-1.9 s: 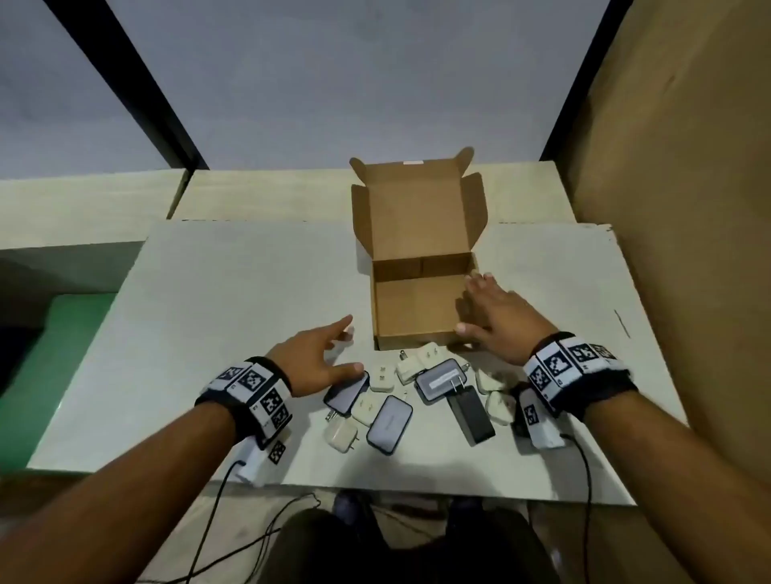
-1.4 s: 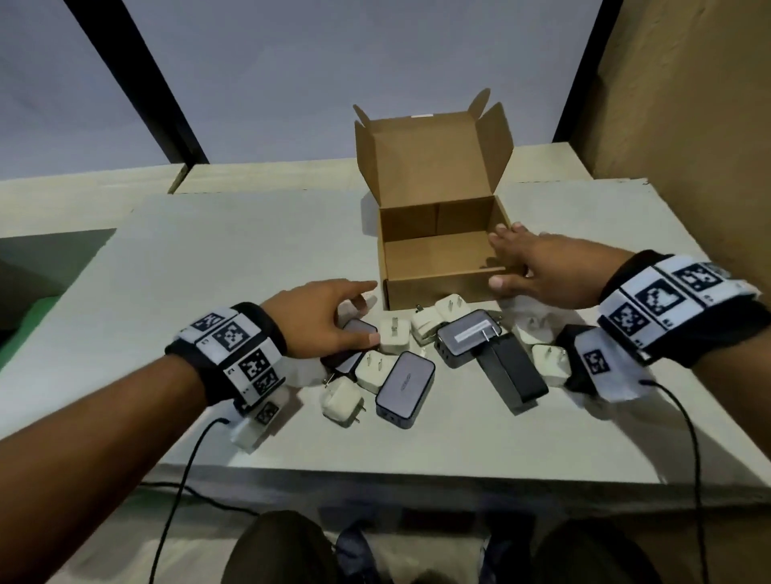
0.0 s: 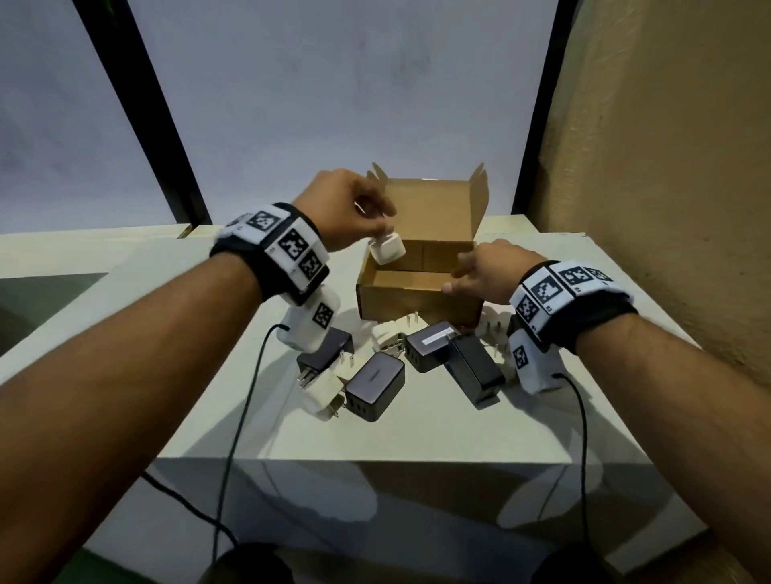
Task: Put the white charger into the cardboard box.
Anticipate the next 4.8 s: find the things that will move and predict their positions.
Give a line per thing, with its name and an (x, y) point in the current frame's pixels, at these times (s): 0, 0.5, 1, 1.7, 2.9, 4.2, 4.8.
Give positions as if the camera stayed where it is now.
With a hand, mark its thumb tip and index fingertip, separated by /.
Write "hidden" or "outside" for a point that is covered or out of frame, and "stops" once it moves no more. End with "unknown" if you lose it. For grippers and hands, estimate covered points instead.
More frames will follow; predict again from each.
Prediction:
white cube charger: (387, 248) (386, 274) hidden hidden hidden hidden hidden
white cube charger: (388, 334) (388, 334) (388, 334) (388, 334) (411, 266) (419, 271) (417, 260)
left hand: (392, 224)/(394, 212) (388, 252)/(392, 248) (399, 267)/(392, 261) (389, 269)/(374, 263) (405, 265)/(426, 257) (417, 283)/(423, 276) (418, 275)/(418, 258)
right hand: (440, 287)/(457, 276) (444, 286)/(479, 276) (445, 286)/(480, 272) (447, 286)/(481, 275) (435, 282)/(473, 257) stops

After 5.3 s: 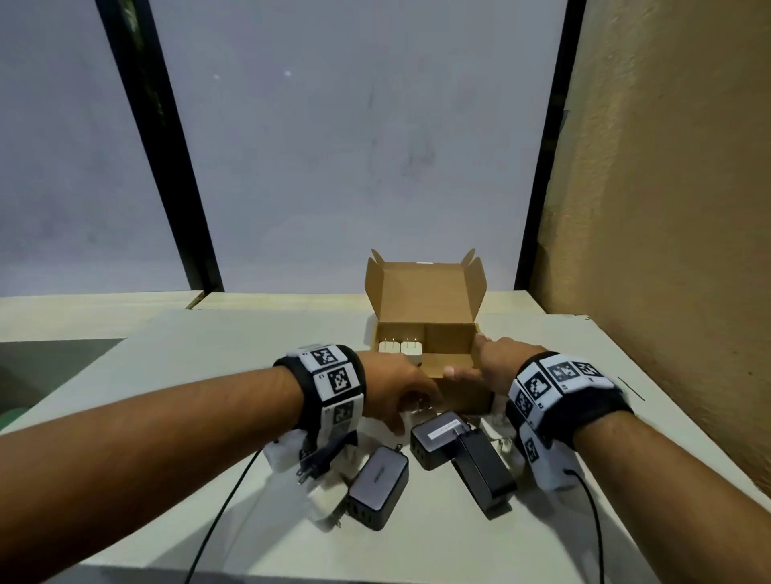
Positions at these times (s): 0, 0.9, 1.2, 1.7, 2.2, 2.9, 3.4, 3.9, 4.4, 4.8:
white cube charger: (418, 417) (419, 350) (435, 355) (444, 364) (437, 371) (445, 364) (438, 361) stops
white cube charger: (353, 464) (353, 464) (353, 464) (353, 464) (353, 464) (353, 464) (353, 464) (353, 464) (353, 464) (368, 447)
left hand: (402, 432)/(436, 405) (421, 334)/(430, 326) (440, 343)/(443, 333) (445, 345)/(444, 342) (431, 363)/(436, 351) (443, 348)/(446, 342) (437, 356)/(442, 347) (418, 366)/(429, 366) (349, 462)/(380, 448) (369, 456)/(394, 443)

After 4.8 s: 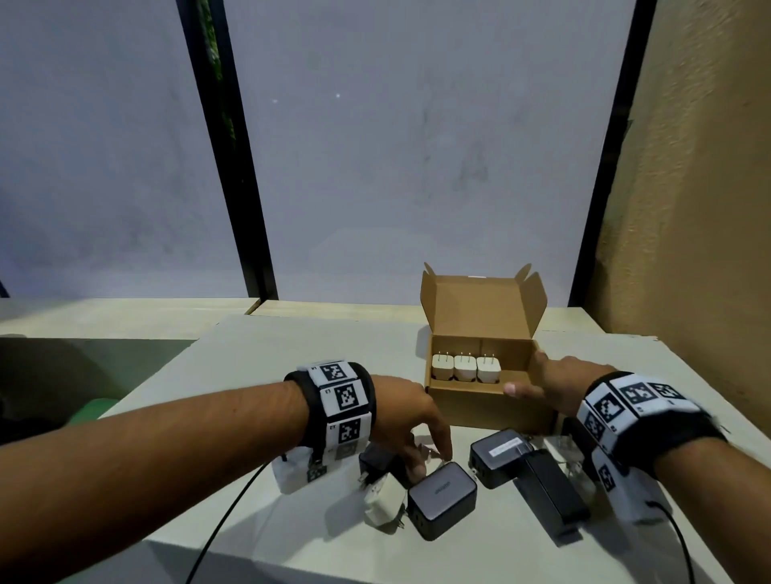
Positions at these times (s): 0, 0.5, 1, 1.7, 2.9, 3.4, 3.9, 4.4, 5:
white cube charger: (425, 455) (462, 372) (508, 354) (515, 377) (518, 374) (520, 379) (516, 377) (512, 374) (512, 370)
left hand: (426, 465)/(451, 453) (473, 384)/(488, 374) (506, 372)/(521, 340) (526, 373)/(520, 362) (519, 366)/(510, 352) (529, 363)/(513, 359) (524, 377)/(524, 371) (511, 358)/(504, 347) (502, 357)/(502, 354)
right hand: (500, 383)/(533, 358) (499, 384)/(532, 357) (499, 385)/(530, 359) (517, 389)/(539, 369) (512, 386)/(535, 357) (505, 385)/(534, 358) stops

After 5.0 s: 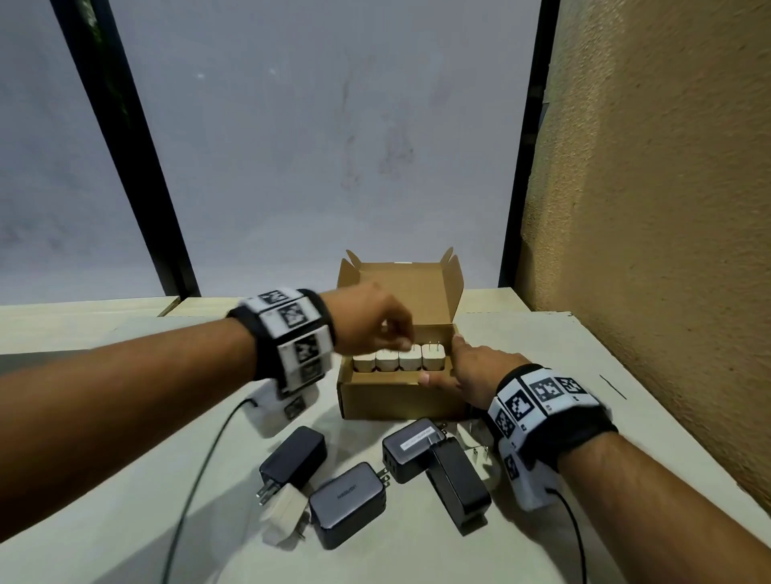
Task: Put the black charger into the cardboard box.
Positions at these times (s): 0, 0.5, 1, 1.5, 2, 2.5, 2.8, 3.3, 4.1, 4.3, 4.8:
black charger: (293, 458) (298, 455) (304, 423) (297, 423) (347, 325) (363, 361) (361, 368) (360, 370) (357, 376) stops
grey and black charger: (348, 503) (348, 503) (348, 503) (348, 503) (348, 503) (348, 503) (348, 503) (348, 503) (348, 503) (352, 503) (366, 446)
left hand: (410, 346)/(412, 342) (285, 498)/(326, 436) (315, 450)/(322, 406) (293, 447)/(317, 391) (339, 330)/(347, 302) (366, 353)/(386, 348) (357, 362)/(372, 377) (376, 370)/(372, 370) (370, 417)/(376, 390) (365, 541)/(380, 445) (383, 453)/(401, 370)

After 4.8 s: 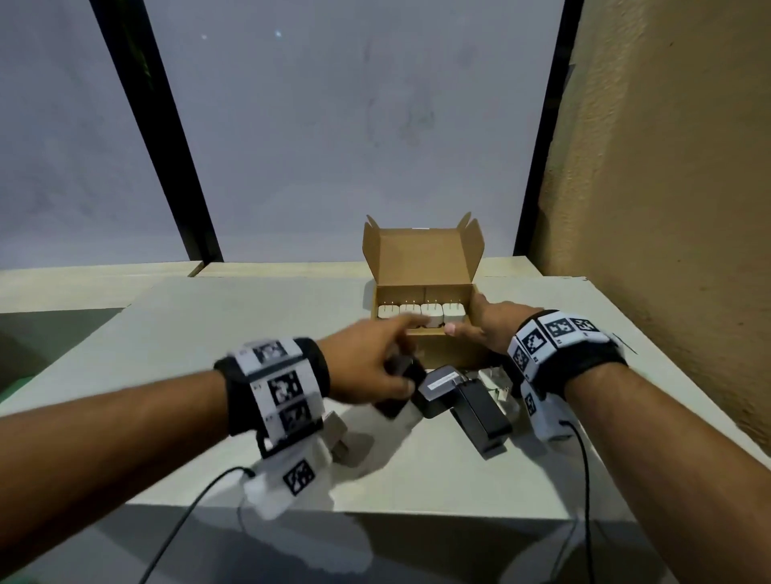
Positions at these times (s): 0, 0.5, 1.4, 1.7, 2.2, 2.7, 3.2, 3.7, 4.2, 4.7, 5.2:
grey and black charger: (399, 384) (419, 308) (407, 322) stops
long black charger: (481, 414) (481, 414) (481, 414) (481, 414) (481, 414) (483, 425) (430, 286) (427, 316) (426, 319) stops
left hand: (416, 387)/(431, 318) (416, 312)/(435, 287) (415, 316)/(411, 317) (416, 316)/(408, 321) (510, 400)/(476, 376) (497, 461)/(499, 385) (439, 316)/(437, 258) (435, 336)/(438, 310) (430, 330)/(441, 320) (429, 327)/(441, 328) (424, 399)/(452, 372)

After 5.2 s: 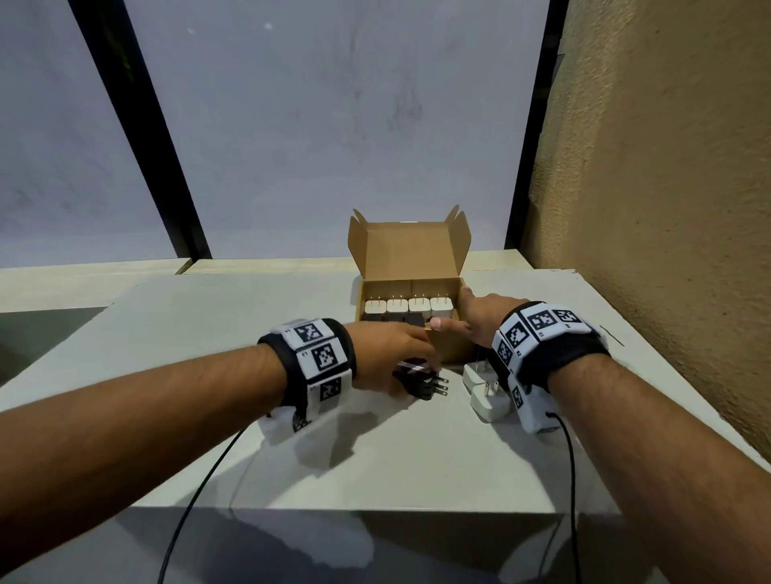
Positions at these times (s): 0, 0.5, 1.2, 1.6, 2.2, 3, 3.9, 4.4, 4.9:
dark charger with white label: (417, 379) (433, 315) (437, 308) (434, 314) stops
grey and black charger: hidden hidden hidden hidden hidden (506, 356) (515, 383) (486, 345) (435, 266)
left hand: (410, 395)/(438, 367) (427, 339)/(449, 303) (438, 300)/(439, 287) (436, 311)/(443, 307) (454, 336)/(452, 332) (521, 413)/(522, 376) (528, 413)/(509, 371) (501, 379)/(509, 318) (456, 278)/(438, 250)
right hand: (429, 320)/(462, 293) (447, 318)/(469, 292) (432, 320)/(466, 296) (431, 321)/(465, 299) (445, 319)/(468, 288) (441, 317)/(471, 308) (450, 323)/(468, 302) (479, 318)/(478, 310) (449, 327)/(465, 309)

